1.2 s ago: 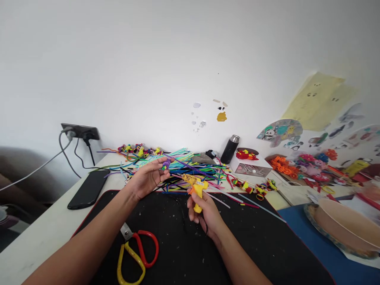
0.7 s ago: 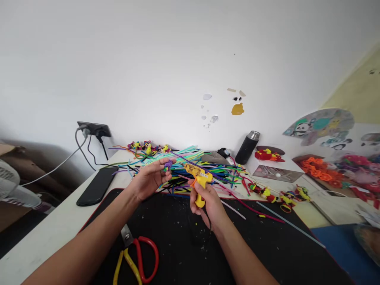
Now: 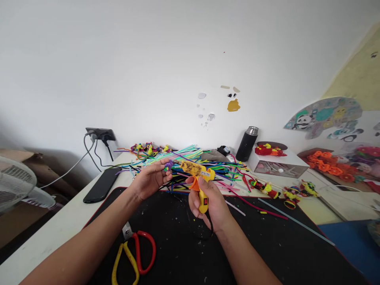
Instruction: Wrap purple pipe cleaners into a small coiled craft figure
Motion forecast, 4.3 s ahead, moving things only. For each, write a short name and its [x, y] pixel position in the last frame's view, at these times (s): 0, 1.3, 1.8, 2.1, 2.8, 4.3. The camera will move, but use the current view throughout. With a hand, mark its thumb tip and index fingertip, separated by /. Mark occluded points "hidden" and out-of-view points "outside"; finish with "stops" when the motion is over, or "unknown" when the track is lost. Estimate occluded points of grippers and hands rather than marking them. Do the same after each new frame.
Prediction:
right hand: [199, 175]/[187, 183] [188, 177]/[190, 198] [187, 178]/[192, 199] [187, 178]/[193, 200] [188, 177]/[193, 200] [191, 177]/[196, 203]

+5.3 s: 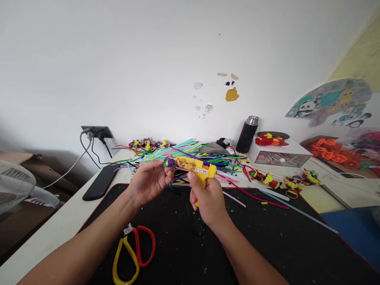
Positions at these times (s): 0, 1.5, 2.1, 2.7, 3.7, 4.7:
purple coiled pipe cleaner figure: [169, 163] [154, 150] [155, 152] [155, 155] [170, 167] [176, 168]
yellow hot glue gun: [199, 170] [197, 170] [172, 196] [169, 204] [174, 209] [174, 209]
left hand: [166, 163]/[167, 158] [149, 152]/[149, 147] [153, 151]/[156, 144] [157, 155]/[160, 150] [177, 172]/[177, 162] [181, 171]/[182, 163]
right hand: [187, 169]/[194, 197] [187, 170]/[184, 187] [163, 193]/[167, 209] [164, 210]/[179, 218] [181, 163]/[182, 178] [181, 165]/[184, 179]

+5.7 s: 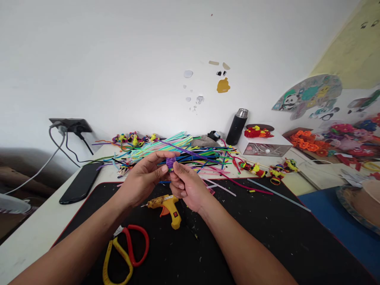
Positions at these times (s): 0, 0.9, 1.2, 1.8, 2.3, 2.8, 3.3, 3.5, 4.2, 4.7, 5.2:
left hand: [171, 166]/[173, 157] [171, 169]/[173, 152] [172, 168]/[177, 156] [169, 176]/[178, 159] [170, 171]/[177, 161] [170, 170]/[176, 157] [167, 168]/[173, 158] [168, 166]/[174, 157] [174, 171]/[179, 156] stops
right hand: [175, 160]/[176, 177] [176, 165]/[171, 175] [178, 162]/[176, 175] [167, 166]/[172, 178] [167, 167]/[171, 179] [168, 166]/[175, 181] [167, 168]/[175, 183] [167, 168]/[173, 181] [171, 164]/[176, 175] stops

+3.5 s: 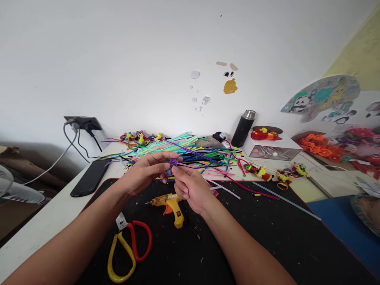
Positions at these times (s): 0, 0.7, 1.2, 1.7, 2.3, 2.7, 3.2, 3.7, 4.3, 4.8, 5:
left hand: [173, 165]/[179, 157] [178, 170]/[184, 156] [177, 172]/[183, 156] [177, 170]/[183, 157] [177, 170]/[183, 158] [179, 172]/[183, 153] [169, 160]/[176, 154] [169, 172]/[178, 160] [171, 170]/[178, 160] [177, 165]/[177, 157] [178, 166]/[178, 158]
right hand: [172, 166]/[177, 180] [176, 162]/[180, 174] [177, 163]/[181, 175] [178, 161]/[182, 176] [178, 161]/[183, 177] [178, 161]/[182, 175] [172, 166]/[181, 180] [169, 169]/[174, 180] [170, 167]/[179, 183] [166, 171]/[166, 174] [168, 170]/[167, 175]

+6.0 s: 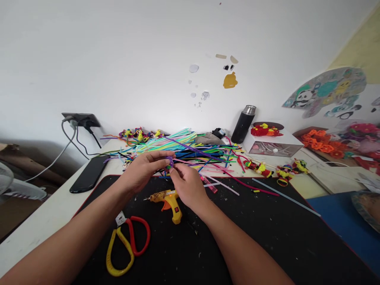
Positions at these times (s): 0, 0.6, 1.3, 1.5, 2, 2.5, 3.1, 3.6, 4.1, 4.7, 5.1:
purple coiled pipe cleaner figure: [170, 162] [169, 161] [167, 165] [166, 165] [167, 169] [166, 170] [162, 172] [165, 167] [169, 163] stops
left hand: [174, 161]/[175, 155] [172, 161]/[174, 152] [172, 167]/[174, 156] [170, 166]/[172, 159] [169, 167]/[171, 163] [167, 168]/[170, 164] [160, 174]/[168, 168] [165, 166]/[170, 159] [171, 165]/[172, 159] [174, 163]/[174, 158] [176, 163]/[175, 158]
right hand: [170, 168]/[172, 178] [171, 167]/[169, 173] [170, 171]/[167, 175] [170, 171]/[167, 175] [173, 168]/[170, 177] [170, 169]/[172, 179] [168, 170]/[167, 181] [172, 162]/[169, 175] [174, 160]/[172, 171] [174, 159]/[176, 170] [174, 158]/[174, 168]

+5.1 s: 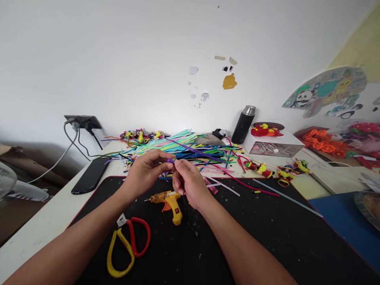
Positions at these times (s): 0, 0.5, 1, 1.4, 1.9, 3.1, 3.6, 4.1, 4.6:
right hand: [174, 159]/[174, 169] [174, 159]/[174, 169] [174, 159]/[175, 170] [175, 158]/[174, 171] [180, 153]/[180, 169] [178, 156]/[180, 173] [178, 155]/[179, 173] [179, 155]/[181, 171] [179, 155]/[182, 171]

